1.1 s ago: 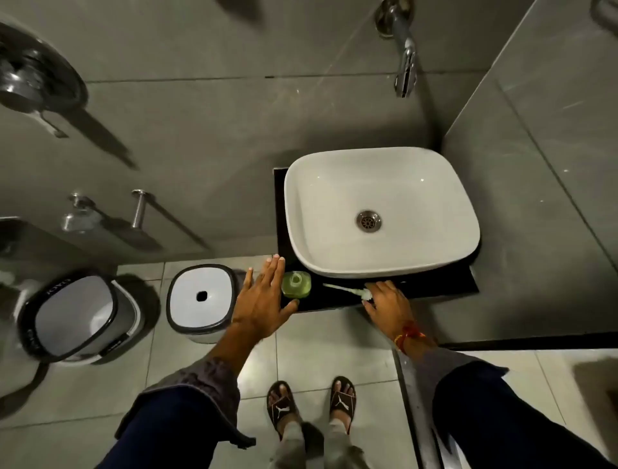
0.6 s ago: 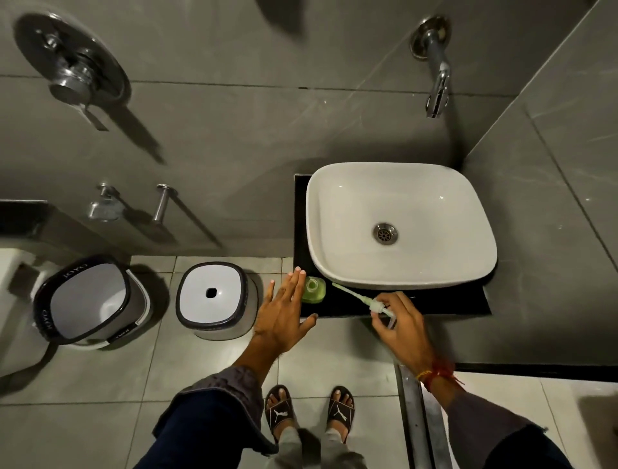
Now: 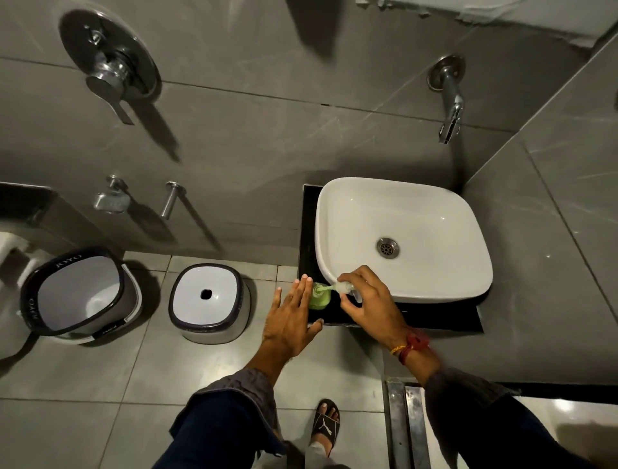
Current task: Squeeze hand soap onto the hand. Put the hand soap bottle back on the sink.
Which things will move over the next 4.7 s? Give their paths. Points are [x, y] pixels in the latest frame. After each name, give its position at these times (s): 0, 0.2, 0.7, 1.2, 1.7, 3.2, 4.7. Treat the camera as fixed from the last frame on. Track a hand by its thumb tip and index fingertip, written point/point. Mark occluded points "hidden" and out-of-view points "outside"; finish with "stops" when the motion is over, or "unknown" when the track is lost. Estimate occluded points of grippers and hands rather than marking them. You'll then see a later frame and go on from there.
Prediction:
white soap pump with dip tube: [340, 287] [325, 286] [318, 289] [317, 283] [319, 287] stops
left hand: [323, 317]/[308, 278] [323, 316]/[308, 277] [324, 314]/[307, 277] [323, 316]/[307, 279] [323, 315]/[308, 279] [322, 315]/[307, 280] [301, 315]/[302, 276]
right hand: [342, 295]/[339, 281] [325, 292]/[323, 276] [313, 291]/[319, 274] [312, 284]/[322, 280] [306, 288]/[324, 286] [312, 280]/[326, 282] [326, 305]/[324, 304]

